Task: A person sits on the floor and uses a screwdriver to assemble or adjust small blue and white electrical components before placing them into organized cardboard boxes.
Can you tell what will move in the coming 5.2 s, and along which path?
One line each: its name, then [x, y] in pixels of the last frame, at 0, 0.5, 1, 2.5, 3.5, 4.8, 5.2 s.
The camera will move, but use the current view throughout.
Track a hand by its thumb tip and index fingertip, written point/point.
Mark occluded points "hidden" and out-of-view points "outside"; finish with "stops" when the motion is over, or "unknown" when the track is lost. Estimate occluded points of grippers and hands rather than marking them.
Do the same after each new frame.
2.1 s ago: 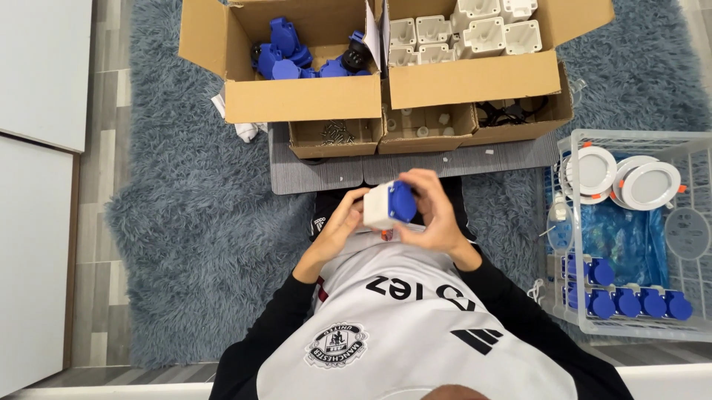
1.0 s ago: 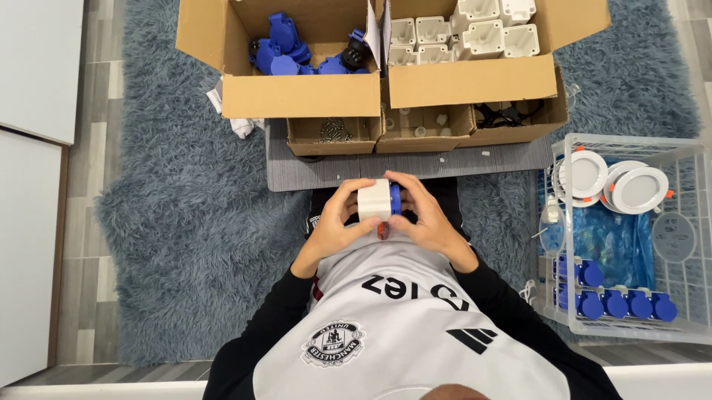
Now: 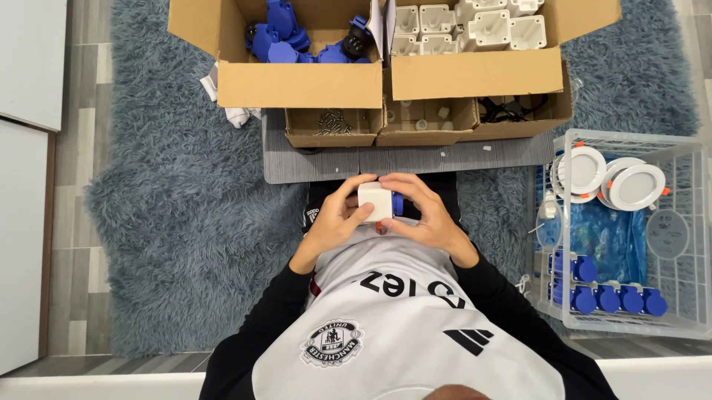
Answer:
assembled white socket box with blue lid: [379, 202] [387, 197] [381, 200] [385, 197] [387, 193] [384, 191] [406, 198]
left hand: [372, 207]/[374, 176] [385, 226]/[376, 174] [377, 213]/[378, 182] [385, 218]/[381, 181] [386, 224]/[385, 177] [378, 214]/[369, 174] [386, 232]/[382, 178]
right hand: [382, 221]/[382, 182] [389, 208]/[390, 171] [383, 221]/[382, 195] [390, 218]/[389, 169] [400, 199]/[393, 162] [390, 216]/[392, 165] [408, 222]/[405, 196]

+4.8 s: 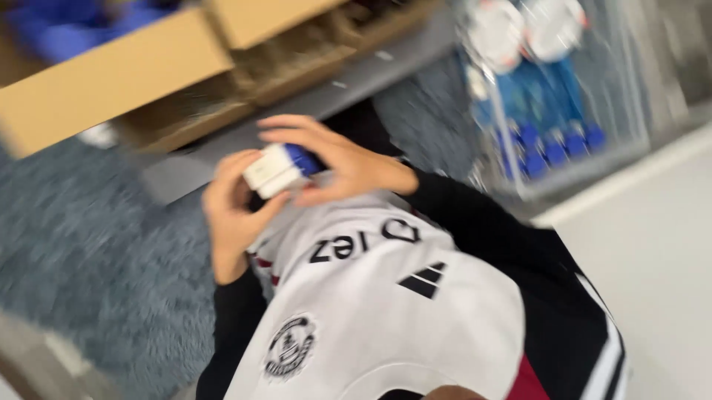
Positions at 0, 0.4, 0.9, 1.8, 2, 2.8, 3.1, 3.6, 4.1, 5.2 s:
assembled white socket box with blue lid: [280, 169] [307, 165] [330, 165] [583, 84] [564, 116] [544, 120] hidden hidden hidden hidden
blue socket cover with black insert: [55, 16] [55, 16] [55, 16] [55, 16] [55, 16] [61, 6] [92, 4] outside [116, 36] [278, 140]
left hand: [292, 191]/[259, 153] [309, 206]/[275, 152] [336, 195]/[314, 160] [309, 178]/[316, 166] [295, 173]/[300, 162] [74, 6]/outside [97, 17]/outside outside [151, 60]/outside [298, 143]/[272, 147]
right hand: [295, 197]/[269, 140] [318, 194]/[298, 168] [336, 181]/[318, 137] [565, 97]/[586, 69] [553, 126]/[561, 103] [531, 111]/[536, 120] [527, 110]/[532, 118] [525, 111]/[537, 113] [408, 25]/[394, 0] [366, 15]/[354, 12]

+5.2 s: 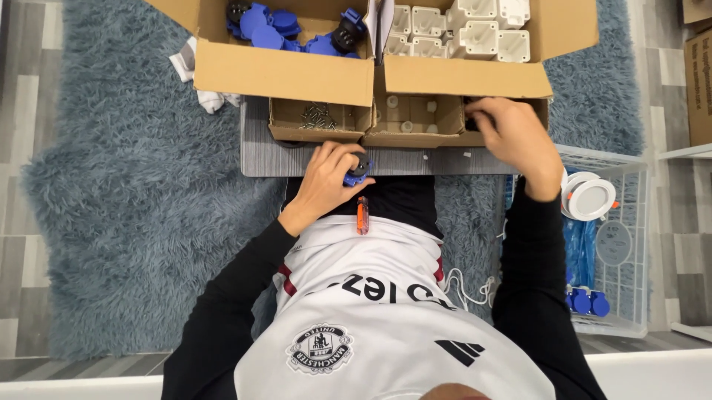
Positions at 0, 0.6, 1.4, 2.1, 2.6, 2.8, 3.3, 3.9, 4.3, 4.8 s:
thin black rubber gasket: hidden [427, 164] [379, 176] [368, 172] [373, 165] [370, 166] [367, 167] [366, 167] stops
left hand: [371, 177]/[352, 170] [377, 185]/[352, 173] [351, 182]/[354, 174] [364, 186]/[365, 174] [370, 190]/[361, 160] [364, 179]/[360, 162] [354, 175]/[359, 171] [354, 177]/[356, 174] [350, 179]/[353, 180] [367, 195]/[353, 164]
right hand: [480, 115]/[469, 109] [442, 170]/[443, 159] [384, 175]/[392, 164] [375, 182]/[375, 178] [385, 172]/[388, 168] [380, 173]/[384, 170] [376, 175]/[379, 171] [374, 178]/[377, 177] [378, 183]/[375, 183] [376, 184]/[373, 183]

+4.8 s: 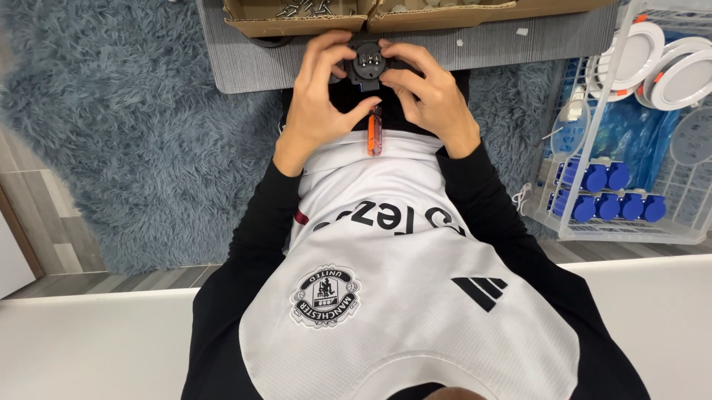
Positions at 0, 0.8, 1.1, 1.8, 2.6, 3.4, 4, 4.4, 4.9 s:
blue socket cover with black insert: [368, 63] [364, 55] [366, 69] [314, 77] [358, 105] [380, 111] [347, 121] [354, 131] [360, 123]
thin black rubber gasket: [368, 63] [364, 55] [366, 69] [319, 75] hidden hidden hidden hidden hidden
white square socket housing: hidden hidden hidden outside [386, 118] [398, 110] [358, 101] [365, 106] [369, 100]
left hand: [377, 99]/[354, 55] [379, 84]/[346, 33] [380, 99]/[349, 49] [334, 107]/[288, 49] [375, 145]/[352, 78] [378, 158]/[380, 83] [367, 123]/[373, 70] [378, 142]/[377, 78] [375, 128]/[373, 78]
right hand: [388, 83]/[384, 82] outside outside outside [368, 158]/[392, 76] [379, 140]/[395, 73] [416, 65]/outside outside outside/[423, 8]

